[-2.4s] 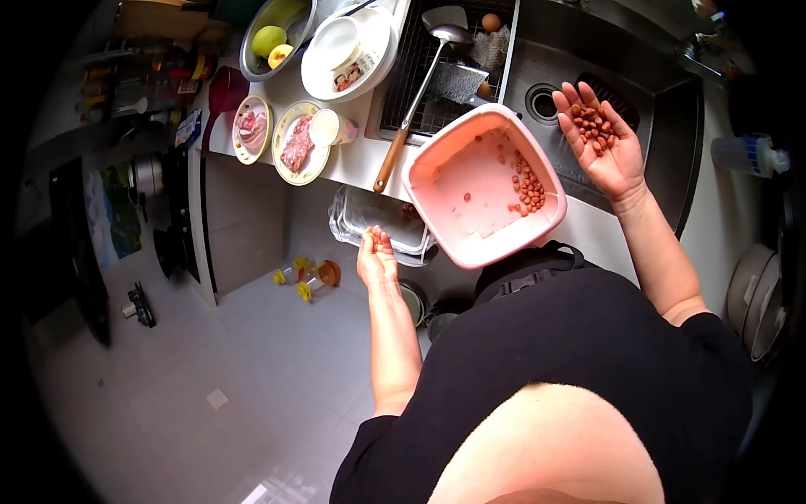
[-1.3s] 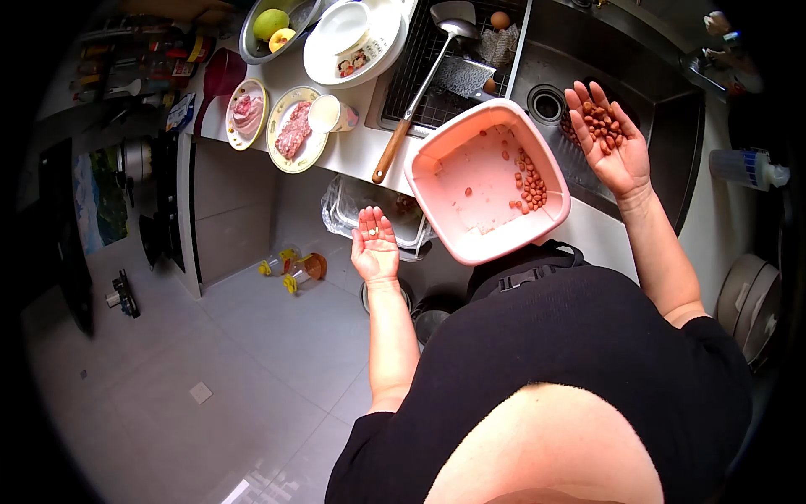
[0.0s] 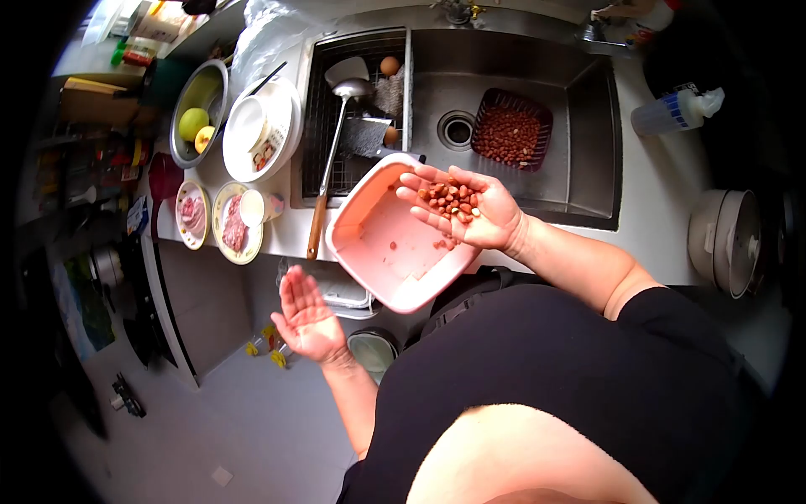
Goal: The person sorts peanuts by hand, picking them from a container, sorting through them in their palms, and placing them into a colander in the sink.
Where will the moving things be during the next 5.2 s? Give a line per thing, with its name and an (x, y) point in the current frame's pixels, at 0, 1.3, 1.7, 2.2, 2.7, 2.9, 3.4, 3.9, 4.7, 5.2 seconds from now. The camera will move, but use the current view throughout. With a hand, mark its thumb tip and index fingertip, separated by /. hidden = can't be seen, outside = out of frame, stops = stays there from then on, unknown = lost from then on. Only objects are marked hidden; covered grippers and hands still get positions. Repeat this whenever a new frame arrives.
handful of red peanuts: (433, 241) (433, 241) (433, 241) (421, 252) (423, 250) (414, 259) (424, 275) (412, 274) (387, 272) (374, 249)
left hand: (273, 314)/(286, 277) (391, 290)/(369, 270) (381, 290)/(363, 264) (372, 287)/(359, 262) (363, 284)/(352, 253) (362, 282)/(351, 251) (356, 275)/(344, 243) (354, 276)/(350, 243) (358, 282)/(344, 257) (351, 239)/(363, 209)
right hand: (452, 166)/(418, 168) (400, 200)/(395, 192) (403, 235)/(397, 231) (422, 229)/(422, 227) (421, 225)/(412, 224) (421, 250)/(416, 246) (423, 276)/(434, 267) (398, 294)/(415, 295) (379, 241)/(376, 262) (389, 210)/(360, 222)

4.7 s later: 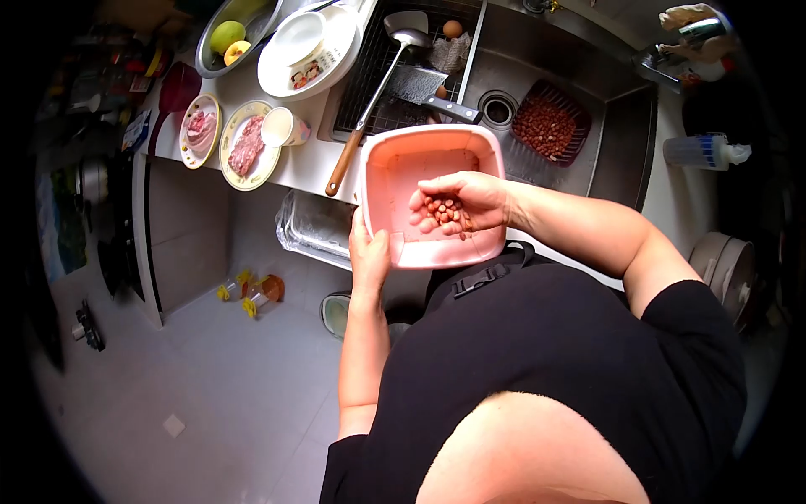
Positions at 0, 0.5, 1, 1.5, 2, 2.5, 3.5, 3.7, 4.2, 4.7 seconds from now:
handful of red peanuts: (446, 212) (449, 181) (420, 196) (411, 207) (409, 235) (404, 218) (421, 197) (420, 194) (437, 187) (449, 182)
left hand: (381, 228)/(371, 199) (397, 174)/(418, 146) (389, 180)/(408, 145) (384, 192)/(402, 153) (377, 211)/(387, 191) (379, 204)/(396, 175) (384, 205)/(399, 157) (384, 226)/(371, 166) (420, 228)/(400, 180) (451, 225)/(432, 192)
right hand: (425, 184)/(417, 206) (454, 151)/(421, 155) (456, 157)/(425, 146) (429, 213)/(430, 195) (357, 223)/(356, 204) (418, 240)/(408, 232) (428, 156)/(402, 165) (415, 157)/(386, 168) (436, 145)/(398, 148) (449, 140)/(411, 142)

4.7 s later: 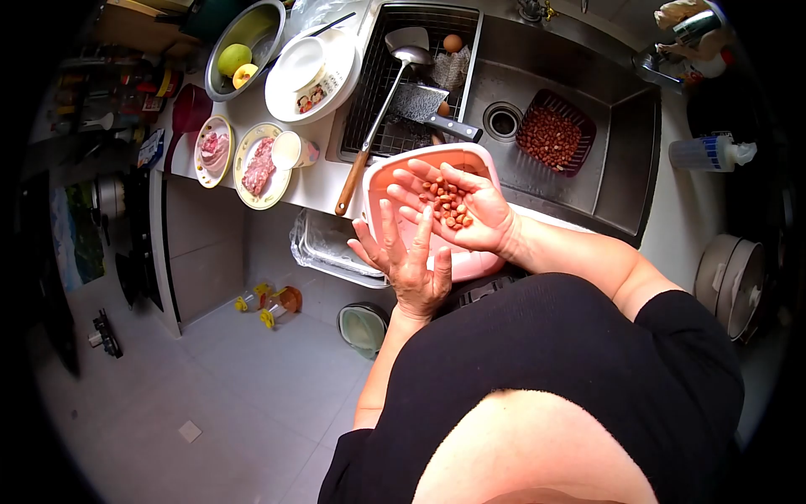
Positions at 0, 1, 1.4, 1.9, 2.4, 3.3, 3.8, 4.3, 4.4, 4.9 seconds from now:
pink square plastic basin: (435, 212) (435, 212) (435, 212) (438, 203) (439, 204) (448, 205) (452, 205) stops
handful of red peanuts: (448, 203) (561, 148) hidden hidden hidden hidden hidden hidden hidden hidden
small handful of red peanuts: (479, 225) (479, 225) (479, 225) (479, 225) (471, 230) (471, 256) (472, 259) (474, 261) stops
left hand: (447, 246)/(430, 214) (400, 241)/(362, 215) (405, 259)/(380, 244) (385, 246)/(380, 222) (378, 239)/(375, 213) (385, 238)/(379, 211) (385, 238)/(384, 211) (386, 239)/(386, 211) (387, 239)/(386, 211) (392, 242)/(392, 214)
right hand: (444, 163)/(409, 167) (568, 127)/(549, 113) (569, 125)/(561, 123) (472, 188)/(468, 181) (482, 226)/(473, 219) (463, 254)/(462, 261) (485, 285)/(478, 274) (483, 282)/(480, 276) (480, 277)/(477, 275) (488, 278)/(484, 277)

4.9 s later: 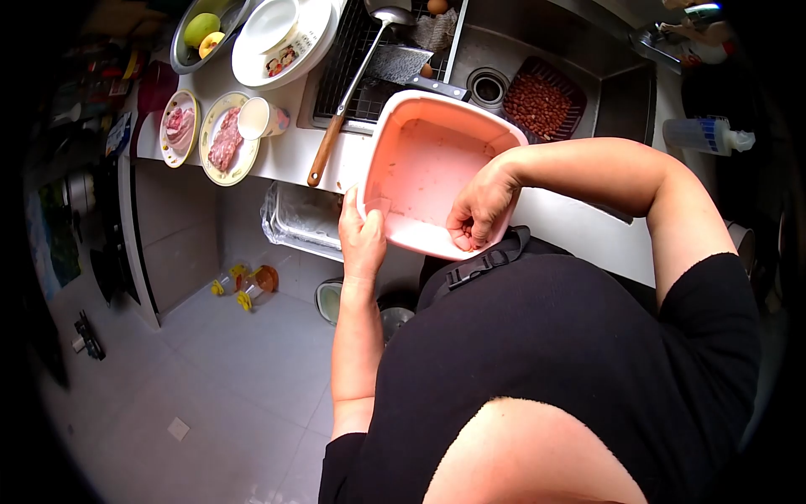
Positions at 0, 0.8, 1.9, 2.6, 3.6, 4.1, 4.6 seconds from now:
small handful of red peanuts: (467, 232) (435, 189) (562, 107) hidden hidden hidden hidden
few red peanuts: hidden (461, 217) (461, 217) (461, 217) (450, 220) (451, 221) (455, 191)
left hand: (372, 214)/(372, 182) (368, 212)/(365, 180) (364, 214)/(362, 182) (364, 210)/(360, 175) (368, 203)/(362, 164) stops
right hand: (480, 252)/(475, 250) (429, 184)/(420, 200) (577, 87)/(547, 81) (538, 111)/(533, 106) (464, 220)/(469, 206) (465, 222)/(466, 213) (464, 196)/(465, 194)

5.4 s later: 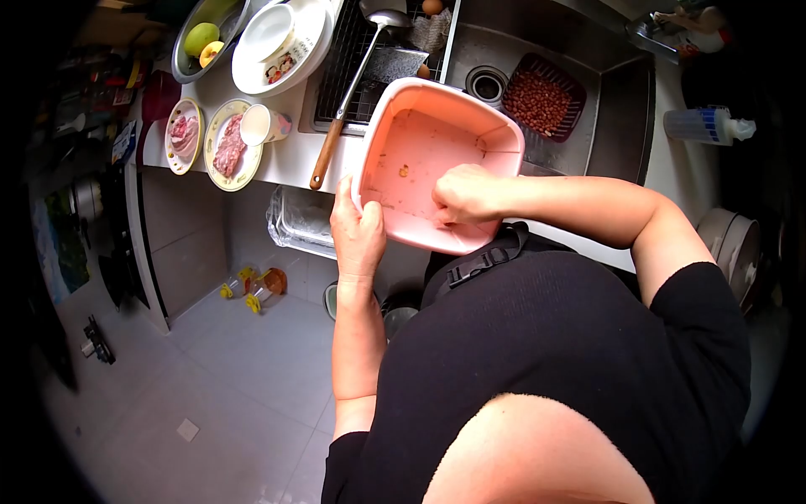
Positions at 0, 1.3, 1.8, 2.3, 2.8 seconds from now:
pink square plastic basin: (438, 165) (437, 165) (429, 170) (396, 174) (337, 211)
few red peanuts: hidden hidden (504, 117) (559, 116) hidden
left hand: (366, 206)/(360, 168) (366, 205)/(361, 169) (362, 213)/(363, 183) (336, 223)/(328, 193) (304, 271)/(293, 243)
right hand: (441, 224)/(455, 210) (458, 221)/(455, 219) (493, 94)/(473, 94) (552, 90)/(543, 87) (566, 82)/(559, 79)

